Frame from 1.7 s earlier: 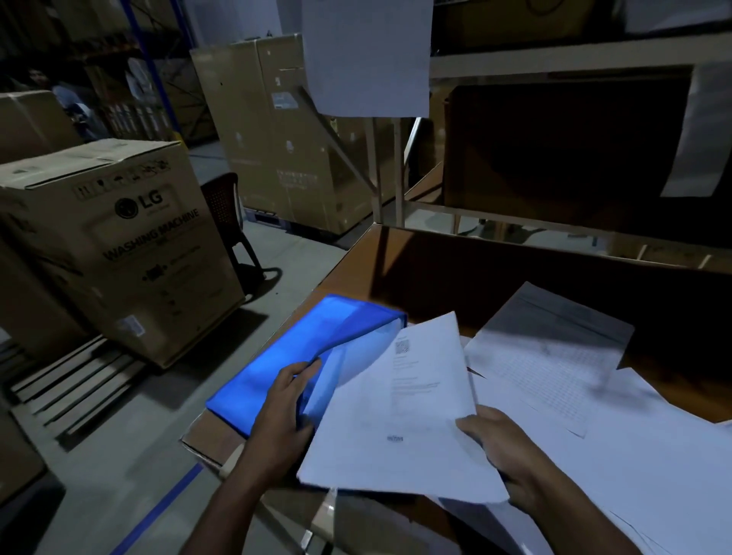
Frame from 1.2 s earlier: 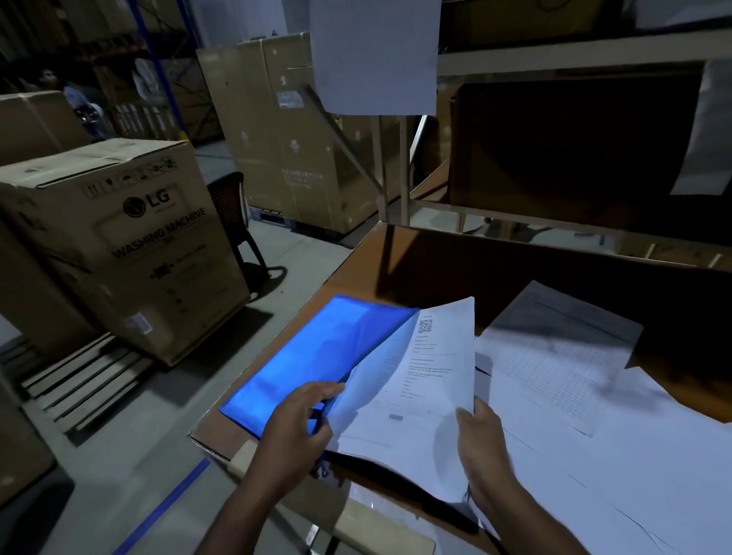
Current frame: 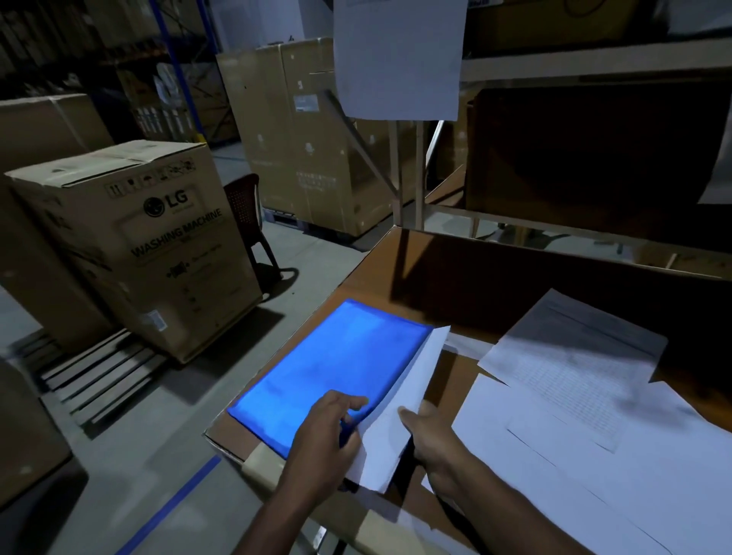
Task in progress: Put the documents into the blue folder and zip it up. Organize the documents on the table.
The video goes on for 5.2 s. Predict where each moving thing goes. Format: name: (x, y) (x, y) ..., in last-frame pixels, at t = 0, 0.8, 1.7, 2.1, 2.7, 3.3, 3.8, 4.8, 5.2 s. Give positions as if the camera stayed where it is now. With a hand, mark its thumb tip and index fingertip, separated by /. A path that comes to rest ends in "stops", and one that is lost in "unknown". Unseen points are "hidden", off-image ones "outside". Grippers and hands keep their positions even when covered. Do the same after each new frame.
blue zip folder: (326, 372) (326, 377) (322, 379) (325, 385) (361, 378) stops
stack of documents with QR code: (400, 406) (392, 387) (401, 372) hidden hidden hidden hidden hidden hidden
printed table form: (578, 364) (578, 364) (578, 364) (578, 364) (574, 385) (642, 486) (670, 513) (646, 497) (636, 501)
left hand: (351, 427)/(367, 404) (360, 407)/(369, 398) (352, 416)/(366, 404) (396, 409)/(391, 401) (544, 464)/(535, 418) (636, 460)/(588, 422) (628, 472)/(637, 458) (612, 463)/(615, 447) (604, 471)/(580, 417)
right hand: (401, 401)/(396, 400) (375, 403)/(377, 413) (384, 400)/(373, 392) (443, 424)/(454, 400) (610, 513)/(623, 483) outside outside outside outside

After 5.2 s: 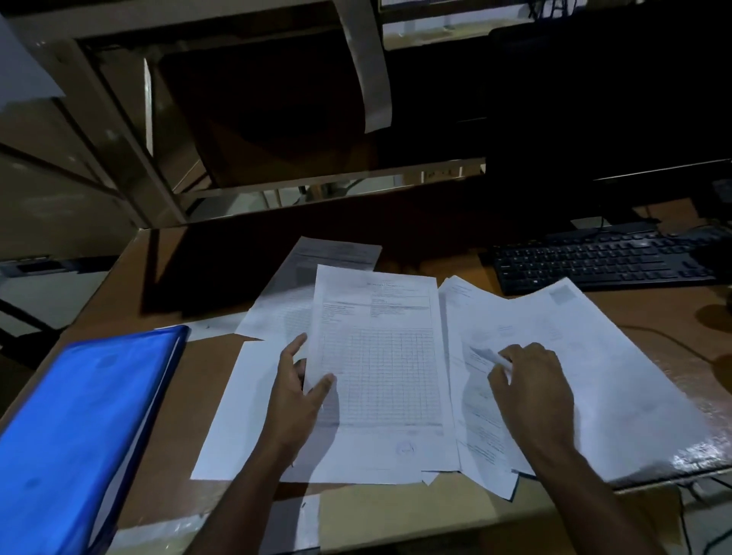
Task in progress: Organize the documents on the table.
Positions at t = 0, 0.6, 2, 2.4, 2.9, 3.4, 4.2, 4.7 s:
printed table form: (377, 375) (314, 439) hidden hidden hidden hidden hidden hidden
invoice with barcode and QR code: (589, 383) (392, 386) (365, 393) (365, 392) (355, 443) (364, 468) (322, 460) hidden
printed document with QR code and stamp: (475, 378) (475, 378) (470, 361) (507, 300) (386, 335) (362, 359) (378, 390) (361, 402)
left hand: (334, 371)/(311, 338) (304, 346)/(325, 349) (316, 364)/(283, 330) (312, 359)/(313, 337) (320, 361)/(329, 346) (320, 380)/(321, 388) (311, 351)/(315, 341) (315, 368)/(315, 349)
right hand: (497, 362)/(505, 360) (319, 387)/(324, 350) (494, 371)/(508, 348) (550, 313)/(567, 293) (342, 384)/(345, 381) (396, 301)/(392, 272) (436, 324)/(439, 324) (413, 352)/(417, 371)

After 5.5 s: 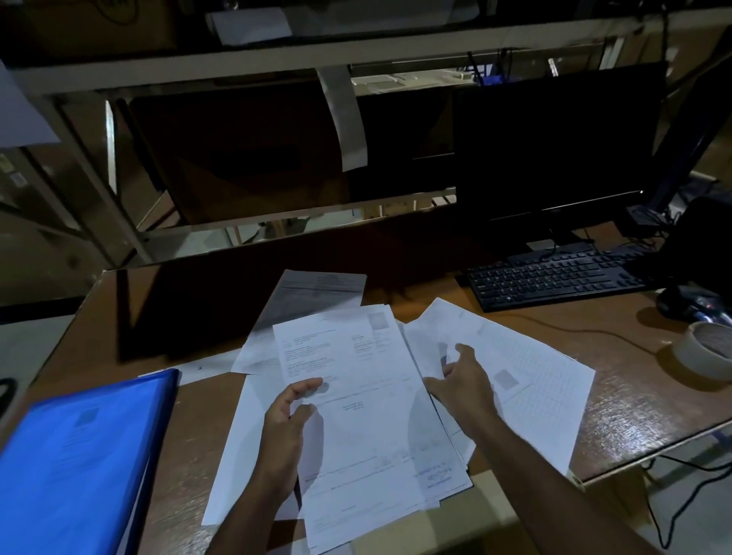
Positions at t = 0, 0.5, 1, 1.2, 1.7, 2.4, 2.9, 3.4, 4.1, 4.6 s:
printed table form with round stamp: (440, 366) (402, 275) (352, 409) (347, 410) (350, 412) (365, 416) (367, 417) (366, 418) (370, 415) (358, 483)
invoice with barcode and QR code: (494, 366) (494, 366) (494, 366) (494, 366) (494, 366) (494, 366) (494, 366) (463, 367) (500, 281) (367, 376)
left hand: (311, 397)/(319, 379) (307, 383)/(320, 372) (309, 382)/(314, 377) (313, 388)/(309, 378) (318, 391)/(279, 361) (320, 393)/(304, 363) (321, 395)/(306, 365) (321, 396)/(307, 365) (319, 394)/(317, 371) (318, 386)/(312, 382)
right hand: (418, 372)/(452, 344) (446, 322)/(433, 301) (386, 449)/(364, 448) (387, 453)/(370, 448) (375, 419)/(375, 418) (441, 377)/(501, 336) (447, 377)/(488, 334) (458, 374)/(501, 340) (513, 307)/(524, 298) (388, 386)/(417, 381)

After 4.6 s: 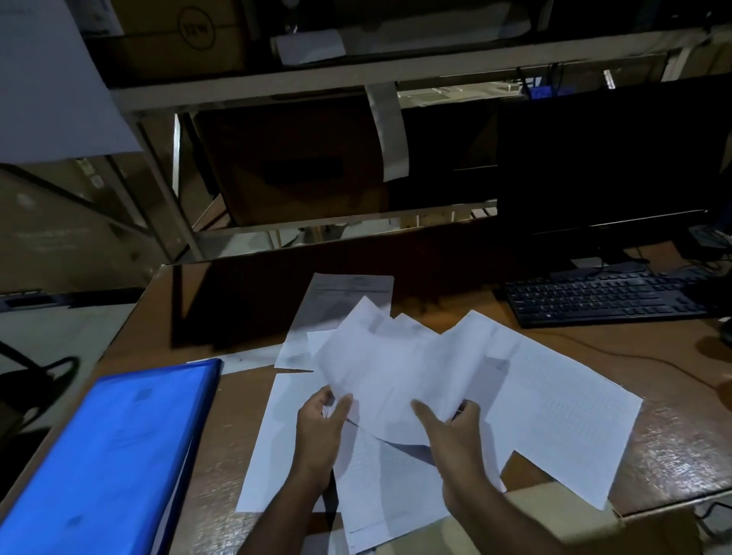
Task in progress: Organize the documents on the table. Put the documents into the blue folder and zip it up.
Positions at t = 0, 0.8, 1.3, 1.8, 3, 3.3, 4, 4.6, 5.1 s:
blue zip folder: (112, 455) (112, 455) (112, 455) (112, 455) (112, 455) (112, 455) (112, 455) (112, 455) (39, 515)
printed table form with round stamp: (383, 486) (401, 486) (347, 354) (328, 352) hidden hidden hidden hidden hidden
invoice with barcode and QR code: (400, 378) (420, 382) (411, 433) (403, 424) (368, 365) (356, 329) (347, 341) (323, 427) (305, 430)
left hand: (349, 387)/(344, 383) (331, 376)/(342, 387) (355, 379)/(356, 373) (350, 391)/(346, 379) (316, 349)/(319, 319) (312, 318)/(306, 298) (324, 371)/(317, 360) (200, 418)/(192, 417) (140, 486)/(135, 470)
right hand: (418, 393)/(448, 391) (494, 379)/(488, 376) (458, 334)/(444, 332) (449, 332)/(452, 316) (412, 314)/(417, 308) (416, 286)/(415, 273) (397, 346)/(400, 328) (358, 386)/(344, 382) (348, 388)/(335, 387)

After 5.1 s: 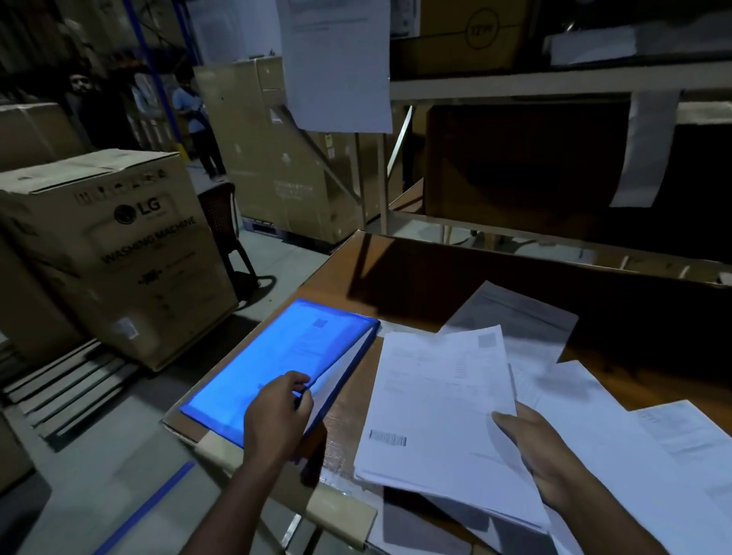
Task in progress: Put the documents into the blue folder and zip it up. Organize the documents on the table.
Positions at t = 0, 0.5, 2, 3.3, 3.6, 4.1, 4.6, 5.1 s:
blue zip folder: (280, 372) (267, 367) (266, 369) (277, 377) stops
printed table form: (520, 326) (520, 326) (520, 326) (520, 326) (520, 326) (492, 352) (436, 395) (424, 379)
invoice with barcode and QR code: (446, 421) (409, 433) (364, 387) hidden hidden hidden hidden hidden
table form with blank back: (494, 507) (494, 507) (494, 507) (494, 507) (494, 507) (494, 507) (494, 507) (544, 481)
left hand: (306, 389)/(307, 377) (294, 405)/(299, 362) (295, 425)/(316, 395) (324, 386)/(322, 383) (385, 390)/(384, 383) (440, 413)/(437, 392) (414, 382)/(397, 352) (390, 378)/(386, 361)
right hand: (494, 407)/(479, 399) (444, 406)/(431, 402) (381, 374)/(382, 368) (338, 384)/(337, 380) (452, 380)/(461, 363) (517, 413)/(522, 400) (501, 440)/(502, 406) (556, 462)/(573, 436)

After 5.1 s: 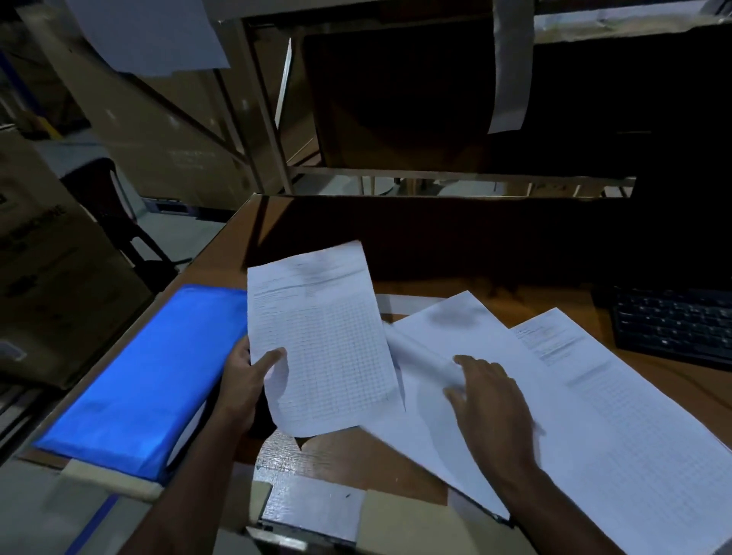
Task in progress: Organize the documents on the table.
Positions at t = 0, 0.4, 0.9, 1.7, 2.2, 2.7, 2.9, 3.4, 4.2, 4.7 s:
printed table form: (320, 340) (331, 362) (295, 355) (313, 393) (295, 417) hidden hidden hidden hidden hidden
table form with blank back: (429, 412) (450, 335) (354, 360) (382, 330) (361, 358) (341, 372) (339, 359) (332, 353) (302, 359) (288, 374)
table form with blank back: (515, 383) (515, 383) (515, 383) (515, 383) (515, 383) (515, 383) (515, 383) (503, 406) (380, 384) (369, 380)
left hand: (283, 347)/(279, 329) (295, 352)/(287, 314) (318, 353)/(312, 339) (293, 331)/(319, 342) (309, 346)/(307, 326) (308, 352)/(308, 331) (295, 341)/(299, 325) (281, 338)/(284, 320) (301, 343)/(307, 326) (309, 341)/(313, 321)
right hand: (444, 391)/(458, 363) (476, 338)/(479, 335) (355, 386)/(398, 335) (370, 399)/(346, 327) (321, 414)/(327, 381) (367, 410)/(377, 384) (399, 383)/(422, 336) (422, 397)/(435, 369) (431, 336)/(423, 346) (422, 339)/(423, 333)

